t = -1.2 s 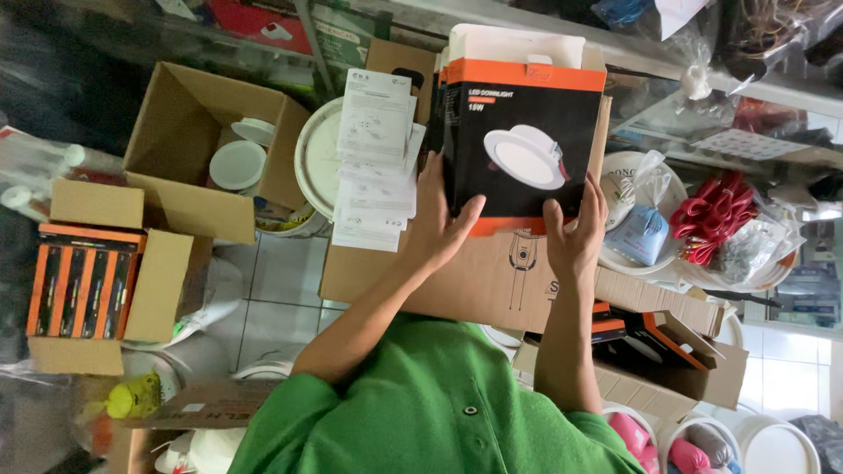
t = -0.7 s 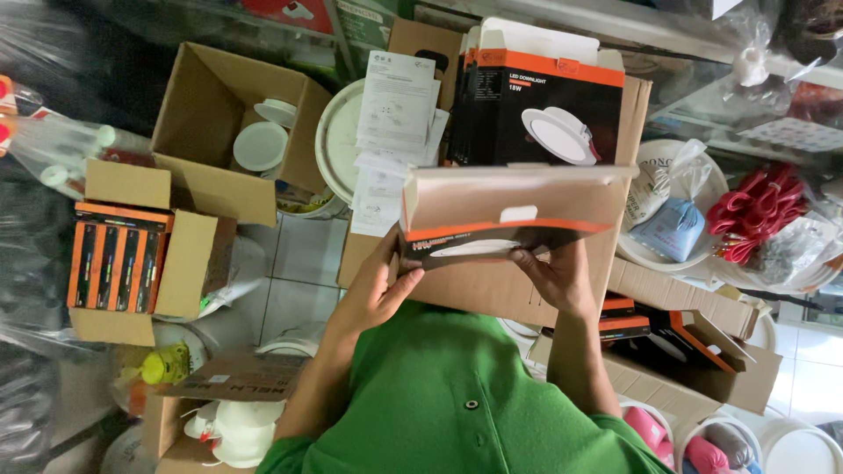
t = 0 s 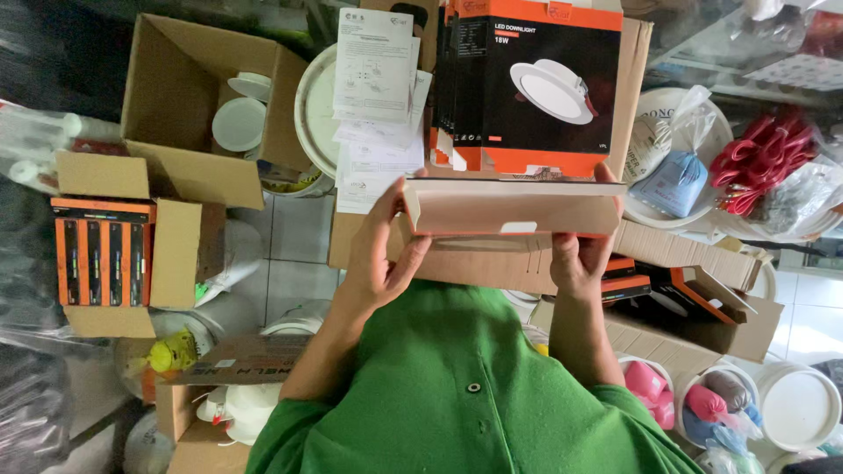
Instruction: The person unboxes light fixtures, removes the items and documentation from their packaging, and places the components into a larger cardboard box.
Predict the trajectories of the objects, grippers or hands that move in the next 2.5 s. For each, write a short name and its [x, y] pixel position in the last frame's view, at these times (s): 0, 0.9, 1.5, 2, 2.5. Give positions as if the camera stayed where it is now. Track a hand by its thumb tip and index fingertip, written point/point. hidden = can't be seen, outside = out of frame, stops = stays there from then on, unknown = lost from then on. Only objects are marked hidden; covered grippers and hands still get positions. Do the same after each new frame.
black and orange LED downlight box: [511, 212] [493, 224] [527, 190] [548, 196] [542, 241]
left hand: [427, 234]/[401, 178] [430, 212]/[411, 158] [453, 263]/[440, 178] [433, 328]/[488, 255] [455, 295]/[455, 275]
right hand: [562, 234]/[604, 168] [554, 209]/[569, 184] [612, 181]/[621, 163] [618, 177]/[610, 163] [625, 186]/[571, 144]

